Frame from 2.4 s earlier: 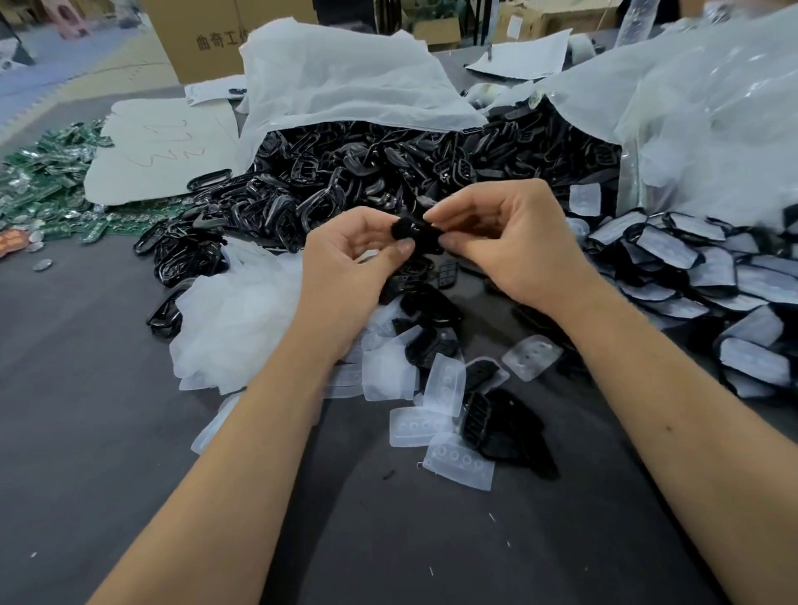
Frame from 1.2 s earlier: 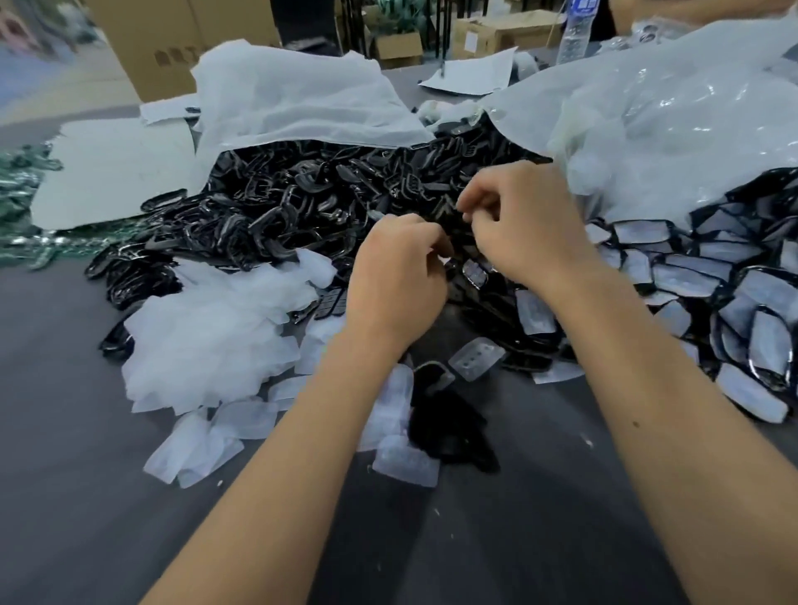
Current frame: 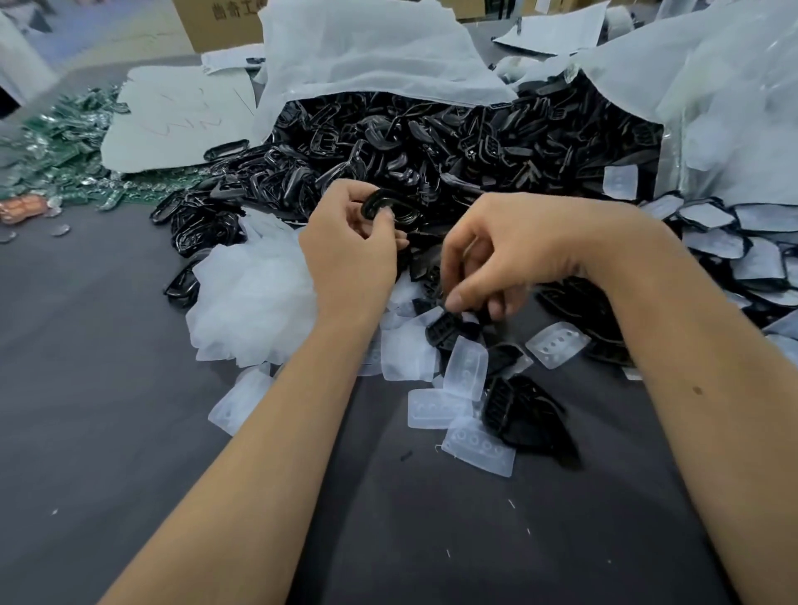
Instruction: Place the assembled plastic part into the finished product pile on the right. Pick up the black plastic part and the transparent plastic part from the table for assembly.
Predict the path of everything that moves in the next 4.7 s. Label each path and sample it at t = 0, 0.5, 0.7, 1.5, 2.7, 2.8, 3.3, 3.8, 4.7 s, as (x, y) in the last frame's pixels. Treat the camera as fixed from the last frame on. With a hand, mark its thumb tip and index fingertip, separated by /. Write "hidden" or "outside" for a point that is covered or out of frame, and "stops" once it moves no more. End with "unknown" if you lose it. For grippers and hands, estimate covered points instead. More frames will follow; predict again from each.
black plastic shell frame: (389, 206) (386, 207) (383, 210) (393, 210) (403, 200) (406, 202) (418, 217) (416, 227) (412, 229)
black plastic button insert: (444, 329) (417, 322) (433, 261) (463, 199) (454, 192) (449, 192) (430, 214) (418, 227) (416, 232)
left hand: (380, 213)/(381, 203) (372, 216)/(377, 184) (369, 214)/(386, 188) (384, 204)/(399, 191) (379, 215)/(395, 191) (385, 217)/(396, 193) (388, 224)/(410, 202) (388, 224)/(414, 205) (410, 229)/(418, 214)
right hand: (445, 307)/(449, 292) (431, 321)/(430, 307) (447, 266)/(452, 276) (458, 198)/(479, 195) (451, 204)/(444, 185) (445, 204)/(454, 190) (439, 203)/(449, 200) (424, 220)/(441, 222) (433, 253)/(465, 242)

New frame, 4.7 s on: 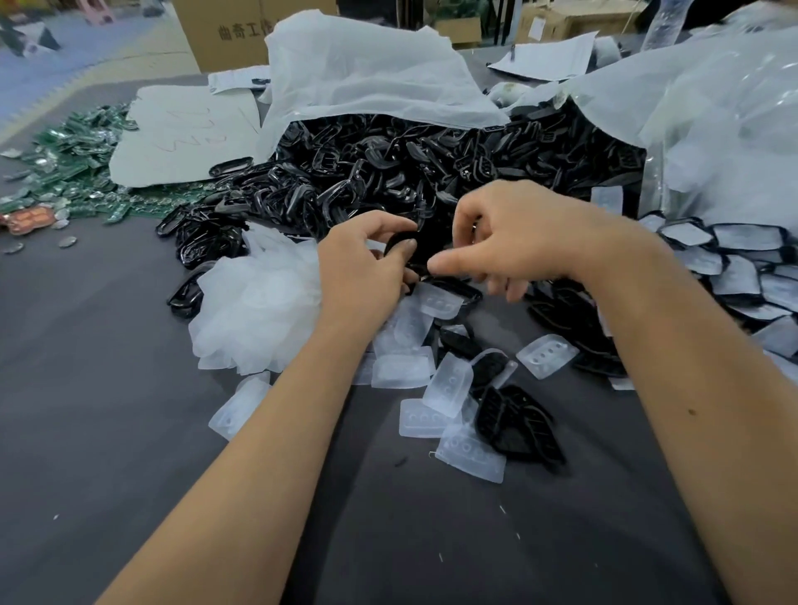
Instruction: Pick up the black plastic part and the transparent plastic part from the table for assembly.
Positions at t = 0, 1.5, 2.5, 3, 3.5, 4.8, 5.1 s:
translucent button pad: (439, 301) (443, 224) (427, 223) (448, 200) (444, 227) hidden (475, 206)
left hand: (407, 244)/(415, 230) (398, 239)/(403, 228) (389, 237)/(399, 221) (391, 237)/(402, 221) (393, 238)/(403, 220) (423, 254)/(411, 222) (425, 250)/(404, 221)
right hand: (429, 267)/(460, 257) (441, 184)/(455, 243) (428, 240)/(434, 221) (440, 211)/(442, 231) (448, 219)/(440, 206) (432, 222)/(440, 239) (480, 198)/(483, 179)

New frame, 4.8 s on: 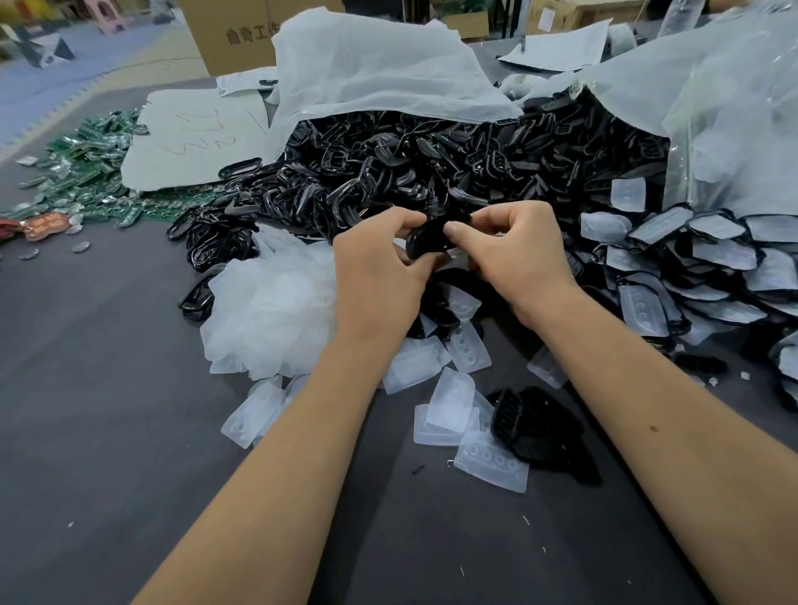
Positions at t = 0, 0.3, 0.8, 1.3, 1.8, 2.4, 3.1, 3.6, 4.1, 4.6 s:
black plastic shell frame: (431, 236) (432, 235) (426, 241) (431, 241) (446, 224) (437, 226) stops
translucent button pad: hidden (490, 202) (441, 232) (445, 234) (452, 220) (440, 226) stops
left hand: (436, 253)/(423, 220) (438, 249)/(416, 220) (437, 240)/(419, 222) (444, 255)/(417, 208) (451, 237)/(421, 198) (424, 229)/(428, 211) (422, 232)/(423, 221) (416, 228)/(420, 224) (411, 232)/(420, 220) (411, 231)/(420, 217)
right hand: (445, 220)/(454, 237) (495, 194)/(498, 173) (438, 228)/(453, 217) (443, 234)/(455, 222) (448, 224)/(455, 222) (453, 212)/(453, 216) (461, 198)/(443, 227) (453, 206)/(442, 226) (446, 220)/(442, 226) (452, 217)/(443, 225)

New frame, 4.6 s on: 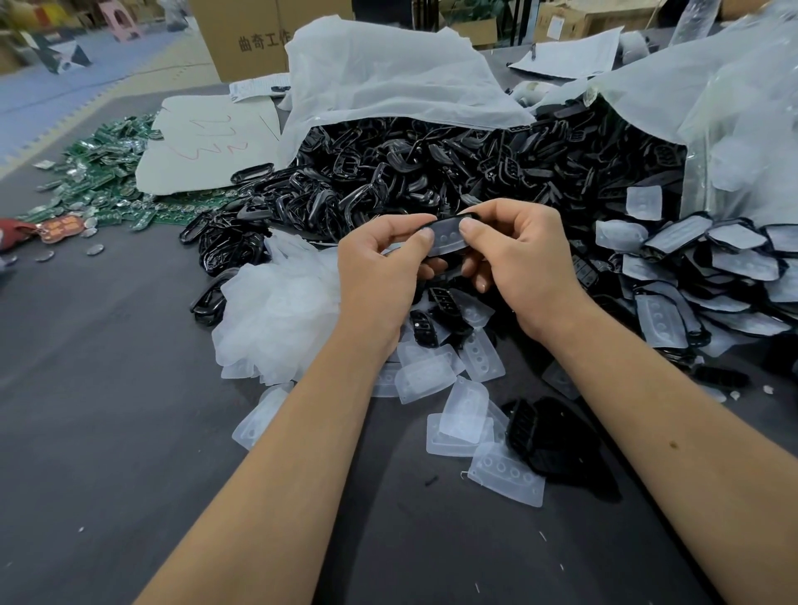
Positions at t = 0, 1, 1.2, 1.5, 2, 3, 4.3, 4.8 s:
black plastic shell frame: (448, 234) (442, 234) (441, 236) (439, 236) (428, 221) (438, 219) (606, 213) hidden
left hand: (424, 237)/(434, 223) (429, 243)/(430, 221) (424, 247)/(433, 222) (419, 248)/(430, 222) (397, 204)/(422, 215) (422, 223)/(435, 226) (567, 237)/(596, 222) (593, 227)/(624, 202)
right hand: (465, 224)/(456, 232) (468, 219)/(454, 229) (465, 222)/(454, 230) (467, 224)/(459, 207) (446, 233)/(446, 232) (464, 235)/(449, 219) (654, 226)/(614, 202) (743, 209)/(671, 205)

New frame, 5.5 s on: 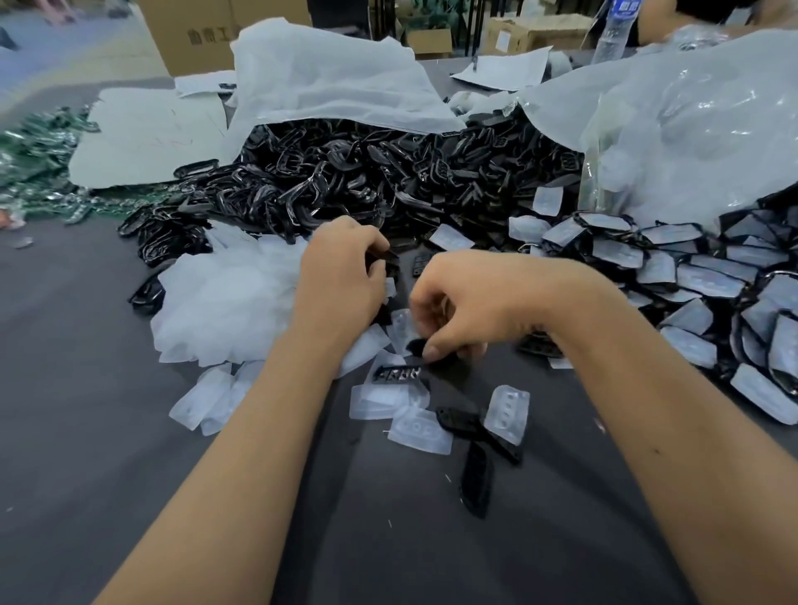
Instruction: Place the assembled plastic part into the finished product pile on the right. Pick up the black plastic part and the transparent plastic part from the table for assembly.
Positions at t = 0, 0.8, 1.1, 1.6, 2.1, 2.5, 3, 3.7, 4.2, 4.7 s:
black plastic shell frame: hidden (383, 254) (395, 244) (401, 260) (368, 205) (348, 201) (381, 221) (385, 222) stops
black plastic button insert: (421, 348) (418, 241) (440, 210) (444, 207) (438, 201) (427, 202) (419, 212) (395, 221) stops
left hand: (375, 263)/(385, 249) (354, 241)/(366, 242) (393, 242)/(392, 229) (405, 264)/(398, 256) (356, 216)/(361, 206) (339, 208)/(334, 202) (357, 224)/(366, 216) (359, 226)/(365, 210) (357, 232)/(372, 211) (360, 231)/(376, 216)
right hand: (422, 349)/(435, 338) (414, 245)/(418, 240) (425, 208)/(444, 234) (440, 213)/(454, 201) (433, 210)/(438, 194) (422, 215)/(422, 187) (421, 213)/(419, 194) (408, 219)/(411, 213) (405, 219)/(410, 220) (408, 221)/(412, 223)

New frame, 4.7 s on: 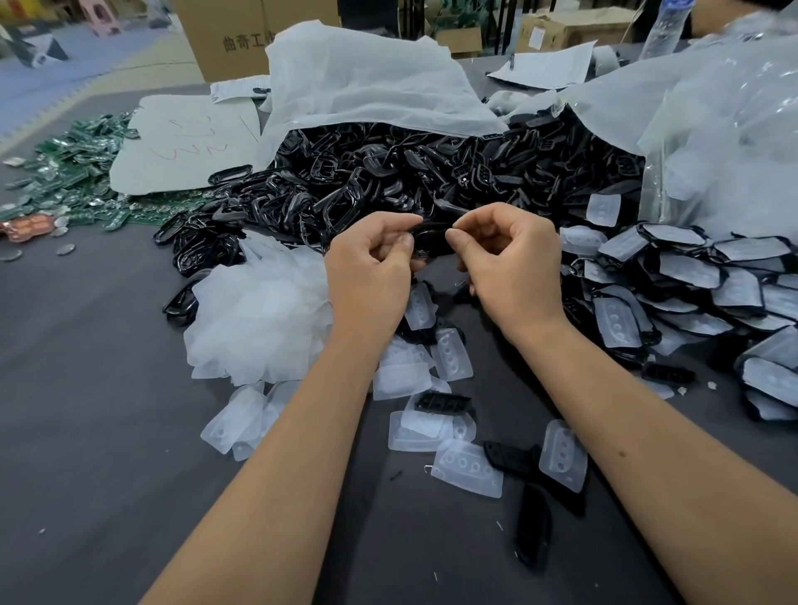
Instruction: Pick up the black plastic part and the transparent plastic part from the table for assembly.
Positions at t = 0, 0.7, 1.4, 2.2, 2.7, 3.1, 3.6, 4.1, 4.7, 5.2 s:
black plastic shell frame: (430, 237) (436, 240) (428, 233) (441, 254) (442, 251) (441, 250) (407, 246) (410, 237) stops
black plastic button insert: (434, 237) (433, 242) (431, 235) (446, 257) (451, 254) (449, 253) hidden hidden hidden hidden
translucent button pad: (564, 455) (564, 455) (564, 455) (564, 455) (564, 461) (507, 404) (444, 251) (433, 241) (438, 234) (437, 227)
left hand: (398, 242)/(417, 226) (400, 240)/(414, 228) (415, 237)/(413, 227) (448, 248)/(440, 243) (443, 249)/(433, 245) (437, 247)/(426, 244) (405, 239)/(394, 241) (411, 235)/(401, 234) (410, 234)/(399, 236) (414, 234)/(406, 233)
right hand: (450, 232)/(455, 234) (448, 237)/(476, 220) (446, 222)/(450, 233) (461, 268)/(500, 281) (546, 451)/(541, 425) (512, 381)/(527, 386) (449, 247)/(470, 251) (448, 234)/(454, 202) (441, 226)/(448, 234) (453, 220)/(453, 218)

